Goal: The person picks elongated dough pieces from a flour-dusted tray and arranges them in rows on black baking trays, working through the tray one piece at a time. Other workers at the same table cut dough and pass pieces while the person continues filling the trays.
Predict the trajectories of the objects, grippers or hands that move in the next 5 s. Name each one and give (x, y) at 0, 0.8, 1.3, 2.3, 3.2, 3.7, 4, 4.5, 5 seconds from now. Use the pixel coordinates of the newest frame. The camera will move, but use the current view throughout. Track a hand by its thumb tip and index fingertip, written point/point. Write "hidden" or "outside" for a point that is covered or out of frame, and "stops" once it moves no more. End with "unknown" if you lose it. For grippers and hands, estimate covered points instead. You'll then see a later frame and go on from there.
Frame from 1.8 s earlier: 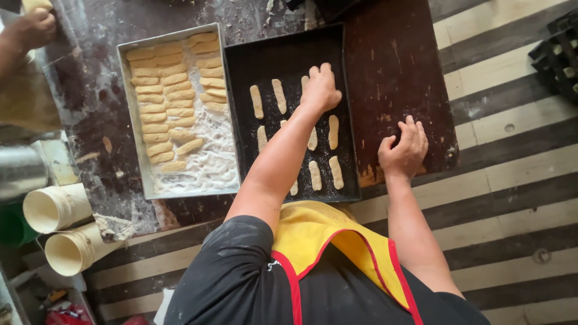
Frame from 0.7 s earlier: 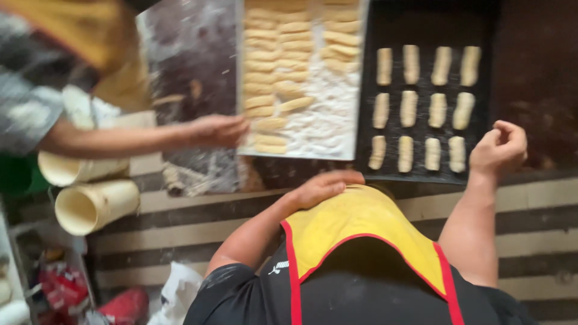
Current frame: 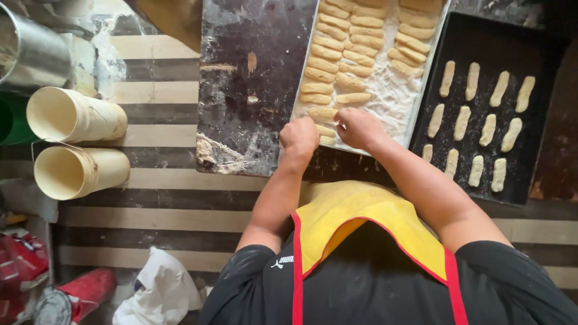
black baking tray: (488, 108) (488, 108) (488, 108) (488, 108) (488, 108) (488, 108) (488, 108) (488, 108) (470, 87)
elongated dough piece: (322, 140) (298, 162) (398, 112) (482, 76) (468, 62) (468, 62) (497, 53) outside outside
elongated dough piece: (323, 131) (387, 121) (447, 112) (533, 75) (574, 65) (577, 58) outside outside outside
left hand: (310, 131)/(308, 131) (309, 164)/(305, 151) (412, 117)/(404, 115) (481, 71)/(496, 64) (511, 89)/(530, 73) (500, 83)/(517, 65) (464, 52)/(465, 53) (459, 75)/(476, 51) (405, 130)/(422, 100)
right hand: (338, 126)/(337, 121) (311, 138)/(310, 134) (438, 117)/(439, 108) (522, 97)/(533, 89) (538, 100)/(536, 84) (525, 95)/(535, 82) (524, 94)/(533, 84) (548, 75)/(562, 68) (500, 164)/(508, 162)

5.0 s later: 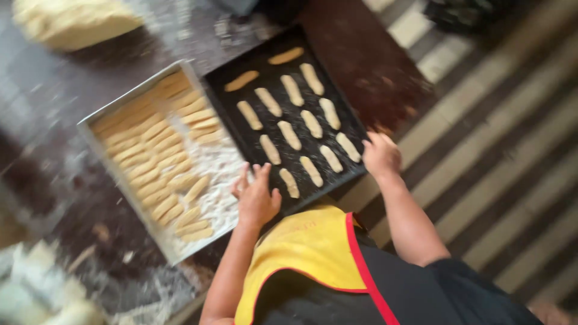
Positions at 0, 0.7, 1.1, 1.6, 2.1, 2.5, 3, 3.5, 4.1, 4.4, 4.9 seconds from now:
black baking tray: (287, 122) (322, 101) (370, 90) (398, 68) stops
black baking tray: hidden outside outside outside (281, 10) (320, 75) (322, 76) (294, 87) stops
elongated dough piece: hidden hidden hidden hidden hidden hidden (101, 198) (101, 198) (222, 200) (217, 221) (268, 167)
elongated dough piece: hidden hidden hidden hidden hidden hidden hidden (212, 189) (221, 185) (229, 185) (292, 132)
left hand: (276, 193)/(265, 165) (264, 207)/(256, 199) (274, 193)/(270, 188) (272, 191)/(270, 184) (265, 183)/(251, 169) (263, 178)/(251, 169) (276, 193)/(274, 188) (244, 203)/(242, 204) (220, 197)/(212, 199) (225, 219)/(213, 207) (271, 175)/(264, 166)
right hand: (365, 141)/(368, 134) (403, 103)/(397, 106) (322, 64)/(318, 47) (243, 20)/outside (321, 98)/(314, 74) (374, 157)/(386, 161) (380, 136)/(386, 144) (325, 131)/(324, 132) (206, 190)/(204, 182) (223, 202)/(217, 196) (286, 146)/(282, 136)

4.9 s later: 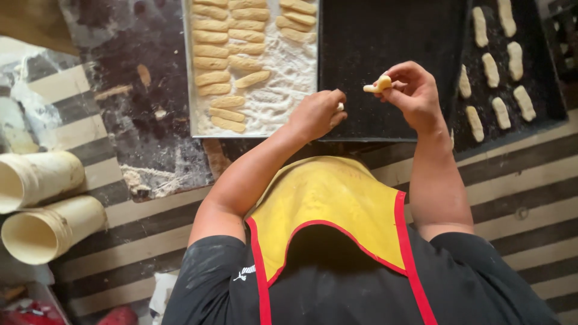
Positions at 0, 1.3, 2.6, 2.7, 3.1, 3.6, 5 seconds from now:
elongated dough piece: (340, 107) (355, 115) stops
elongated dough piece: (377, 85) hidden (387, 115) stops
elongated dough piece: hidden hidden (343, 96) (383, 99) (431, 105) (445, 113) (422, 110)
elongated dough piece: hidden hidden (407, 94) (431, 91) (443, 110) stops
left hand: (344, 114)/(341, 102) (225, 87)/(215, 89) (342, 96)/(344, 79) (380, 93)/(386, 78) (427, 105)/(439, 93) (436, 100)/(451, 92) (425, 100)/(429, 83)
right hand: (382, 91)/(385, 78) (349, 104)/(359, 73) (423, 97)/(428, 88) (449, 92)/(454, 87) (490, 143)/(495, 137) (454, 132)/(452, 133) (492, 128)/(490, 123)

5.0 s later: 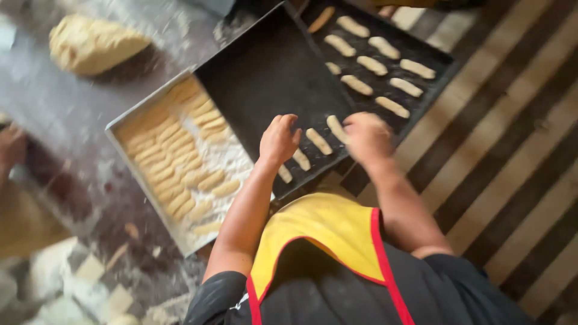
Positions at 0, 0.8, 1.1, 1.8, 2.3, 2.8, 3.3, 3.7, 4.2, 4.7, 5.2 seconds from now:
elongated dough piece: hidden (195, 225) (195, 225) (199, 211) (198, 191) (243, 142) (253, 141) (252, 141) (243, 145) stops
elongated dough piece: hidden hidden hidden hidden (209, 172) (260, 131) (267, 132) (264, 131) (260, 134) stops
left hand: (299, 132)/(294, 119) (180, 221)/(178, 220) (187, 220)/(185, 224) (194, 208)/(188, 209) (203, 193)/(196, 184) (253, 148)/(248, 141) (261, 142)/(250, 123) (264, 150)/(252, 124) (198, 171)/(189, 166) (187, 218)/(183, 218) (223, 212)/(215, 219)
right hand: (350, 125)/(348, 123) (303, 138)/(298, 132) (304, 138)/(303, 126) (206, 179)/(203, 177) (215, 182)/(208, 173) (272, 136)/(267, 128) (272, 138)/(268, 112) (276, 149)/(260, 111) (269, 147)/(255, 121) (255, 135)/(262, 122) (227, 185)/(216, 182)

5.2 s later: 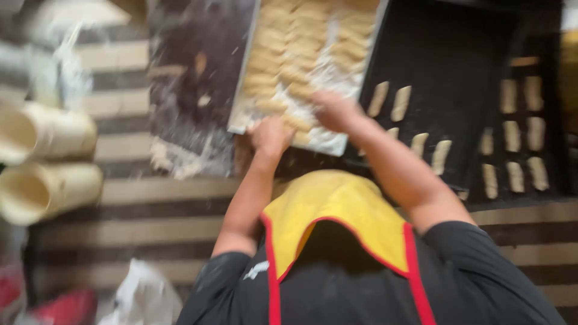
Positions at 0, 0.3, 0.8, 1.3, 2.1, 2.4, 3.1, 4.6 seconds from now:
elongated dough piece: (296, 135) (286, 128) (318, 133) (421, 106) (434, 102) (421, 105) (423, 112) (452, 110)
elongated dough piece: (297, 123) (300, 118) (306, 111) (460, 103) hidden hidden (450, 113) (478, 115)
left hand: (295, 132)/(279, 130) (286, 130)/(277, 123) (307, 136)/(303, 120) (418, 114)/(417, 107) (431, 107)/(434, 73) (422, 120)/(429, 90) (405, 145)/(412, 131) (305, 135)/(290, 134)
right hand: (318, 113)/(310, 102) (280, 122)/(279, 118) (306, 120)/(302, 107) (448, 105)/(451, 100) (437, 124)/(453, 96) (437, 125)/(447, 102) (439, 124)/(455, 104) (319, 123)/(314, 119)

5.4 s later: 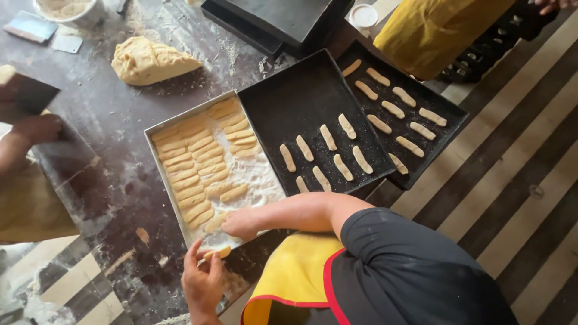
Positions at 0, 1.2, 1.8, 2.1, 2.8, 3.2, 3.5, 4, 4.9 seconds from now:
elongated dough piece: (217, 254) (274, 145) (272, 148) (270, 150) (261, 155) stops
elongated dough piece: hidden (286, 137) (286, 137) (284, 140) (277, 146) (274, 149) stops
elongated dough piece: hidden hidden hidden hidden hidden (232, 249) (233, 253) (211, 265) (245, 220)
elongated dough piece: hidden hidden hidden hidden hidden (230, 241) (230, 241) (228, 238) (263, 192)
left hand: (217, 253)/(198, 239) (276, 150)/(266, 133) (277, 159)/(268, 132) (282, 155)/(266, 131) (220, 218)/(216, 214) (215, 250)/(212, 258) (227, 250)/(215, 254) (207, 266)/(198, 257) (248, 216)/(245, 200)
right hand: (240, 236)/(234, 231) (297, 143)/(297, 132) (293, 151)/(285, 123) (287, 157)/(283, 122) (289, 143)/(277, 125) (261, 156)/(254, 151) (223, 240)/(221, 237) (227, 242)/(227, 236) (268, 202)/(256, 181)

